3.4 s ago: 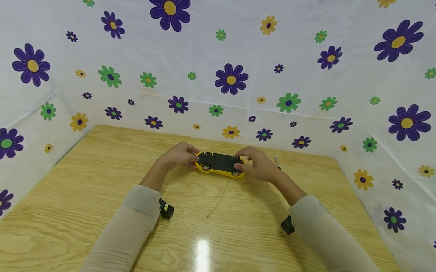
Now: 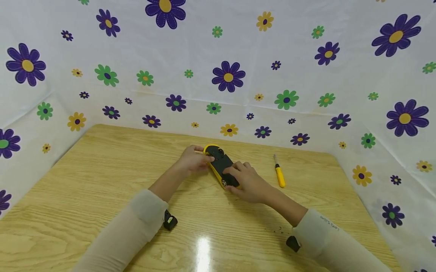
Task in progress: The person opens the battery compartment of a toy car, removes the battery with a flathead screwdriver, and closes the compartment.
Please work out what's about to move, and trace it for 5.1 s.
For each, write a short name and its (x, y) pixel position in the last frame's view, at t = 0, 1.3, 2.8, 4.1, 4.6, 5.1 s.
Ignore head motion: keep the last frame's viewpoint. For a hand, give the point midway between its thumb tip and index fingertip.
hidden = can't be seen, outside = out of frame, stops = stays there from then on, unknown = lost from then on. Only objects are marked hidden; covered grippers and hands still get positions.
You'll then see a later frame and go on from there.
yellow toy car: (221, 166) (224, 170) (224, 178) stops
black battery cover: (223, 165) (224, 169) (224, 177) stops
left hand: (211, 154) (219, 153) (218, 161) stops
right hand: (225, 180) (226, 168) (230, 173) (230, 176) stops

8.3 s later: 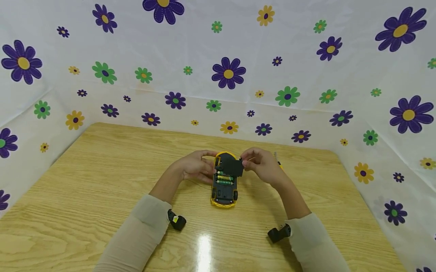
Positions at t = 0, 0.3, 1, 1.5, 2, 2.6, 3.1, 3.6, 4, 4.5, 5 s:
black battery cover: (233, 168) (244, 161) (250, 159) (251, 158) (249, 160) stops
yellow-handled screwdriver: (279, 163) (279, 163) (279, 163) (279, 163) (279, 163) (279, 163) (279, 163) (279, 163) (279, 163) (279, 163) (274, 173)
right hand: (243, 160) (253, 156) (259, 154) (259, 153) (256, 153) (254, 154) (254, 155) (256, 154) (264, 152) (276, 157) (279, 166)

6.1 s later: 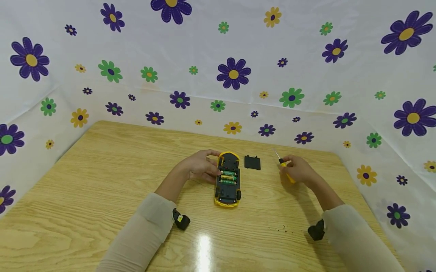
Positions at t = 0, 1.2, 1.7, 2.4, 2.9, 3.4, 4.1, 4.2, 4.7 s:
yellow-handled screwdriver: (285, 168) (270, 160) (260, 167) (254, 172) (253, 172) (251, 171) (246, 170) stops
right hand: (280, 165) (265, 162) (259, 168) (253, 172) (253, 171) (253, 169) (250, 170) stops

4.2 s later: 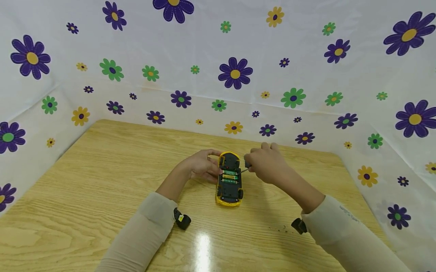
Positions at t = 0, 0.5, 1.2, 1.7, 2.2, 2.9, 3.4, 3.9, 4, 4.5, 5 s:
yellow-handled screwdriver: (247, 169) (247, 170) (251, 170) (255, 170) (256, 171) (256, 170) (254, 171) (248, 172) (248, 172) (248, 172) (256, 173)

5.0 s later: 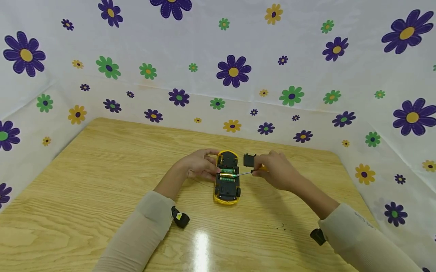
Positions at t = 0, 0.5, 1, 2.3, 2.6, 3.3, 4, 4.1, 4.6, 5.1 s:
yellow-handled screwdriver: (254, 172) (256, 173) (255, 174) (254, 171) (255, 173) (256, 173) (254, 173) (253, 173) (252, 172) (245, 174)

